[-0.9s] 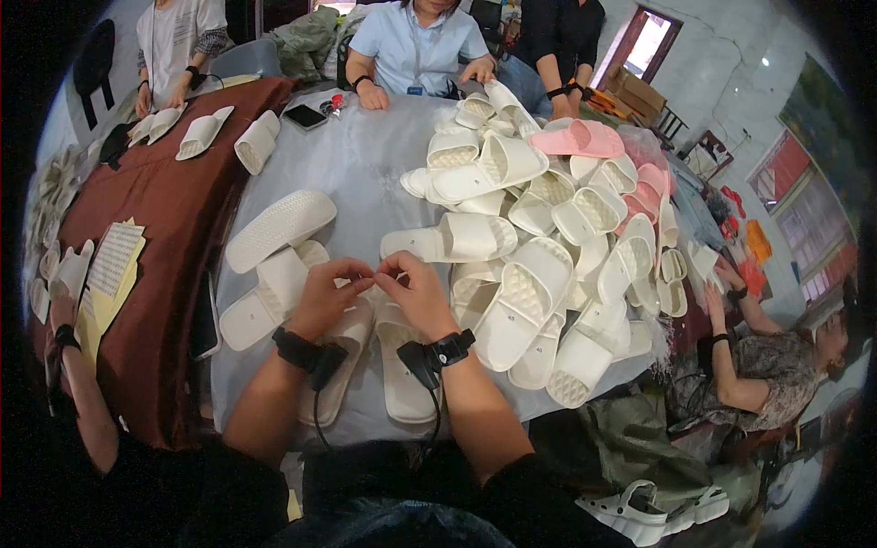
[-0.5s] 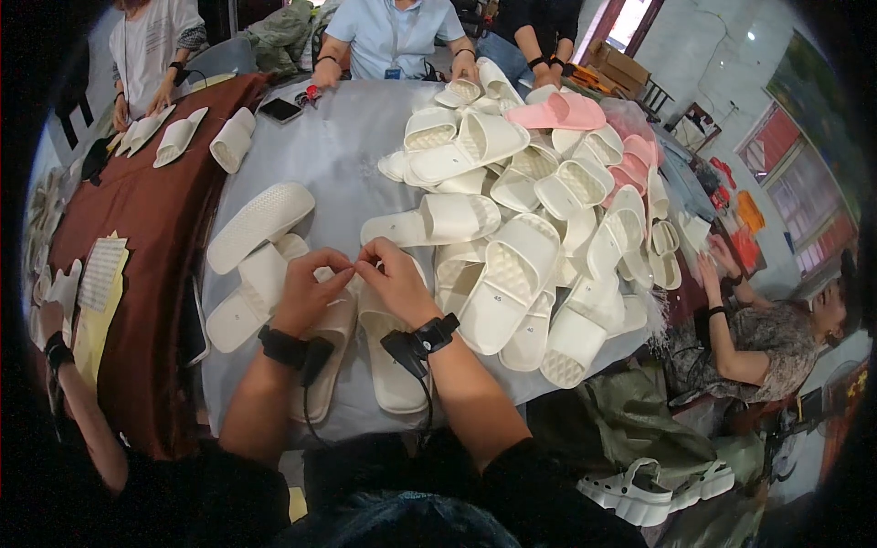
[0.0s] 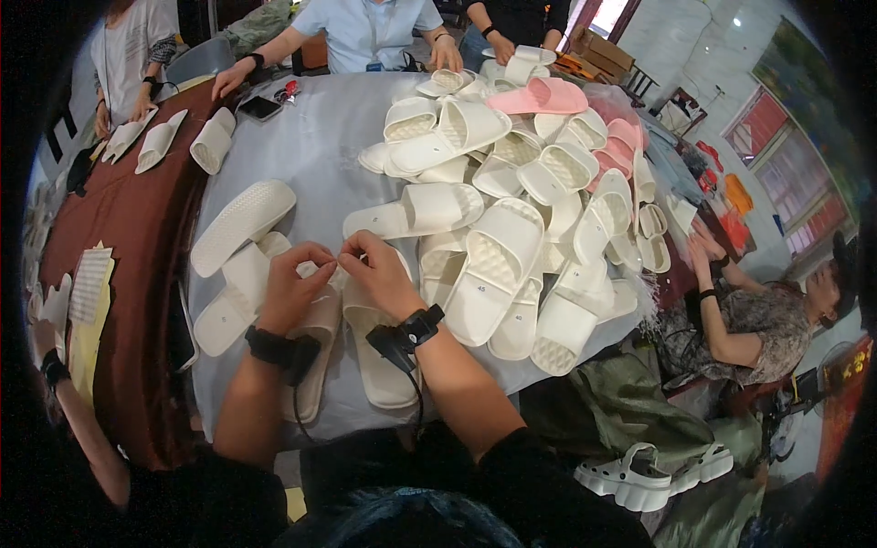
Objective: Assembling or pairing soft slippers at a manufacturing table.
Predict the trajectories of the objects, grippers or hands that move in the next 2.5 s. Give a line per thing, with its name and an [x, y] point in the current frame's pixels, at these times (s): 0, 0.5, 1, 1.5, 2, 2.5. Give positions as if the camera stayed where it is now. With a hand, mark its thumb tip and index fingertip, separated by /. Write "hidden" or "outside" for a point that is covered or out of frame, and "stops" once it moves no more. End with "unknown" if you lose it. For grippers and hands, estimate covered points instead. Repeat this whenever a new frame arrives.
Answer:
right hand: [342, 258]/[349, 254] [342, 258]/[347, 253] [352, 251]/[357, 250] [347, 261]/[350, 254] [349, 250]/[349, 238] [346, 205]/[392, 127]

